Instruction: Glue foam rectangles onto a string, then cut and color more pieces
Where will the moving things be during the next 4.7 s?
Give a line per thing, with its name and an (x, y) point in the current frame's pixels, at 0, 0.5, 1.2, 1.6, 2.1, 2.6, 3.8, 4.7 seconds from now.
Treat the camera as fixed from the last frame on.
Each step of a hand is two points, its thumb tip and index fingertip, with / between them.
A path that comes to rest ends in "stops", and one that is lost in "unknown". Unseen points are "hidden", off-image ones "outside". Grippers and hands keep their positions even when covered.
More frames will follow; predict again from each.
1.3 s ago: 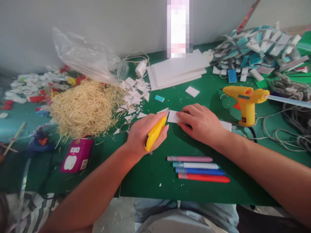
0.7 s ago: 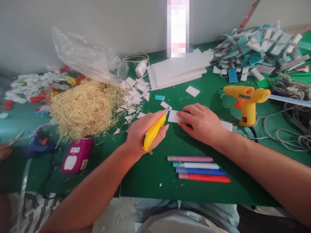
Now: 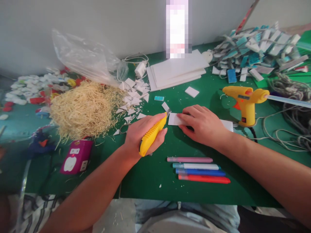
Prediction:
small white foam rectangle: (166, 107) (163, 111) (164, 109) (164, 109) (164, 109) (164, 110) (165, 111) (164, 116)
right hand: (182, 123)/(177, 118) (181, 122)/(177, 119) (182, 123)/(178, 118) (181, 123)/(178, 117) (182, 123)/(178, 118) (181, 122)/(179, 118) (183, 123)/(178, 119) (187, 120)/(183, 117)

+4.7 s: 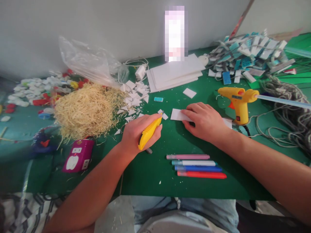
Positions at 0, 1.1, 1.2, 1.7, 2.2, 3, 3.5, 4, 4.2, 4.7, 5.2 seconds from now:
yellow utility knife: (150, 132) (146, 132) (146, 131) (148, 129) (149, 129) (148, 128) (147, 127) (146, 127) (148, 127) (162, 138) (151, 128)
long white foam strip: (179, 115) (170, 117) stops
left hand: (158, 124)/(162, 118) (155, 124)/(159, 119) (154, 123)/(158, 118) (157, 124)/(160, 115) (159, 123)/(161, 115) (158, 122)/(160, 114) (156, 120)/(157, 113) (158, 121)/(157, 113) (159, 121)/(159, 114) (169, 131)/(168, 120) (160, 123)/(161, 114)
right hand: (185, 119)/(181, 116) (178, 123)/(173, 118) (179, 123)/(173, 117) (180, 121)/(175, 117) (179, 121)/(173, 116) (177, 122)/(172, 118) stops

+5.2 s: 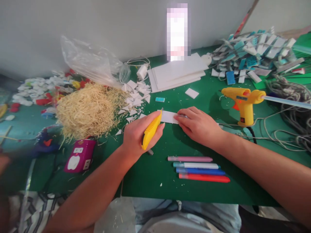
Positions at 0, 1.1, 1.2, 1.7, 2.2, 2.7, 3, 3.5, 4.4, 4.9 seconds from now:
yellow utility knife: (152, 129) (156, 133) (155, 132) (157, 134) (158, 137) (154, 141) (154, 145) (152, 152) (153, 130) (156, 134)
left hand: (162, 124)/(162, 115) (167, 126)/(163, 116) (165, 126)/(163, 116) (165, 127)/(165, 117) (164, 128)/(165, 120) (161, 132)/(164, 125) (160, 135)/(164, 127) (160, 138)/(164, 132) (164, 127)/(163, 116) (163, 127)/(166, 119)

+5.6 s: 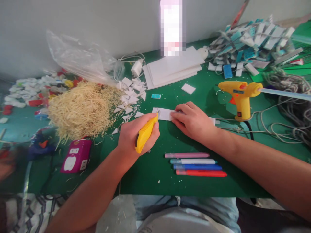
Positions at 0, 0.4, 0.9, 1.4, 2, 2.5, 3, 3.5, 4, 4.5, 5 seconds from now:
yellow utility knife: (146, 133) (148, 136) (142, 128) (138, 129) (140, 131) (140, 128) (146, 129) (146, 129) (155, 133) (149, 138) (146, 134)
left hand: (155, 123)/(158, 118) (156, 125)/(160, 119) (151, 117)/(154, 113) (148, 119)/(151, 112) (149, 121)/(152, 114) (151, 120)/(153, 113) (155, 122)/(157, 114) (156, 122)/(157, 115) (161, 124)/(164, 117) (156, 127)/(160, 120) (156, 125)/(159, 117)
right hand: (172, 118)/(171, 119) (173, 118)/(171, 119) (173, 119)/(170, 117) (177, 115)/(171, 107) (176, 116)/(172, 108) (178, 116)/(174, 113) (179, 117)/(174, 113) (178, 116)/(174, 114) (176, 116)/(175, 116) (177, 117)/(175, 116) (179, 118)/(175, 116)

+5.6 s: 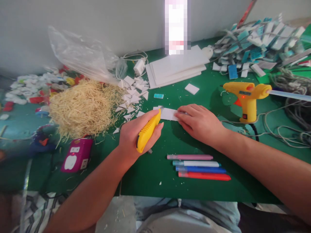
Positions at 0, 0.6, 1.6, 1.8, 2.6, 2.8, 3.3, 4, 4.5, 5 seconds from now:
yellow utility knife: (149, 131) (170, 141) (171, 141) (170, 141) (152, 133) (152, 132) (155, 133) (161, 134) (159, 136) (157, 140)
left hand: (159, 124)/(160, 114) (173, 132)/(175, 123) (166, 131)/(175, 127) (166, 131)/(174, 126) (163, 125)/(164, 117) (163, 124)/(164, 115) (166, 127)/(166, 117) (168, 126)/(171, 116) (167, 126)/(169, 118) (165, 129)/(170, 121)

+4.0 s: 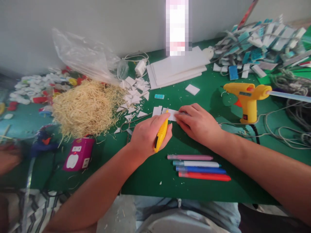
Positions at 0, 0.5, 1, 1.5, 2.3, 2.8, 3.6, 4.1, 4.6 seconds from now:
yellow utility knife: (161, 134) (159, 136) (157, 140) (152, 147) (156, 138) (151, 149) (156, 135) (152, 147) (146, 134)
small white foam rectangle: hidden hidden hidden hidden hidden hidden hidden (164, 115) (160, 107)
left hand: (168, 126)/(171, 116) (167, 126)/(170, 119) (165, 129)/(170, 122) (162, 133)/(169, 126) (165, 127)/(169, 121) (161, 134)/(167, 130) (166, 126)/(169, 119) (162, 132)/(167, 128) (157, 124)/(159, 118)

